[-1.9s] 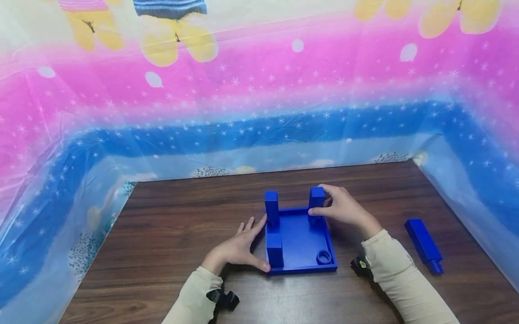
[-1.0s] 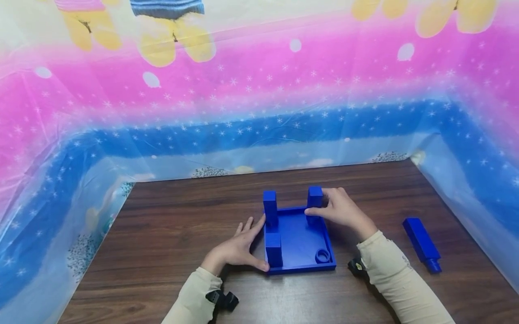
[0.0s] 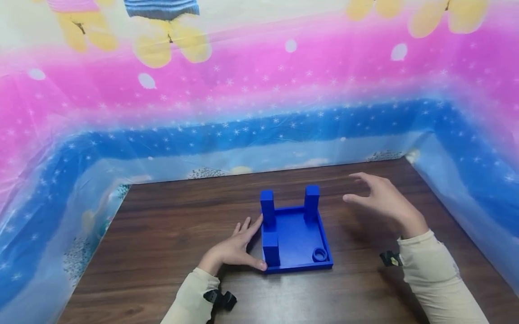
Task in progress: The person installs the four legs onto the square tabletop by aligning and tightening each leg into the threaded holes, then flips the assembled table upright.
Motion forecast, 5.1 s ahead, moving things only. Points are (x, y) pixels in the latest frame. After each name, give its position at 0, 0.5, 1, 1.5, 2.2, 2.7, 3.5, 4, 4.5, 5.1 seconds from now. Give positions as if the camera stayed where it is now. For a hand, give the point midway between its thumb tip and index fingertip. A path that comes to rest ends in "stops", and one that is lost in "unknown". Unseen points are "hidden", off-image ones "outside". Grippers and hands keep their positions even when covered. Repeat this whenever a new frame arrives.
blue threaded table leg: (417, 240) (417, 240) (418, 241) (414, 243) (378, 221) (355, 220) (321, 229) (319, 235) stops
right hand: (337, 184) (380, 191) (390, 212) (385, 227) (358, 201) (340, 203) (313, 213) (311, 223) (312, 229) (307, 230)

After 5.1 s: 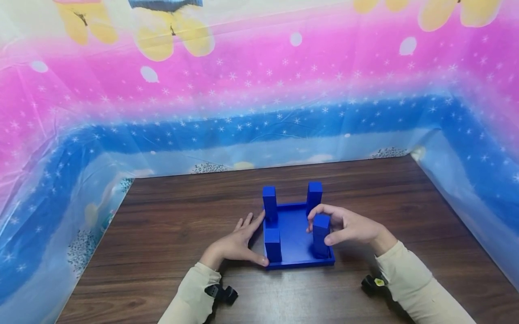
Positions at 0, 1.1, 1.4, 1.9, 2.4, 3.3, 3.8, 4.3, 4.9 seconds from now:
right hand: (309, 228) (316, 234) (317, 236) (316, 240) (314, 235) (316, 236) (315, 235) (317, 237) (318, 239)

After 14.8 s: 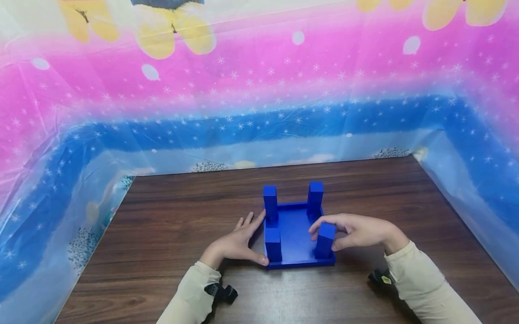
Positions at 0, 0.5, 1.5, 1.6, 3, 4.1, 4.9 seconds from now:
right hand: (313, 237) (316, 242) (312, 243) (312, 242) (315, 245) (309, 243) (322, 243)

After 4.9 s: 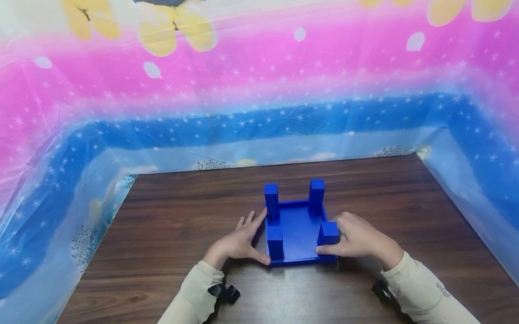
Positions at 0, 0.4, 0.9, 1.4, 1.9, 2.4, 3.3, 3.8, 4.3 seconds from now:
blue threaded table leg: (328, 239) (328, 240) (327, 239) (327, 240) (327, 239) (328, 237) (332, 211) (330, 195) (324, 189)
left hand: (264, 230) (264, 230) (268, 238) (270, 251) (271, 248) (260, 260) (273, 234) (263, 216) (266, 210)
right hand: (323, 242) (323, 242) (312, 238) (325, 256) (329, 258) (320, 253) (322, 235) (327, 220) (321, 203)

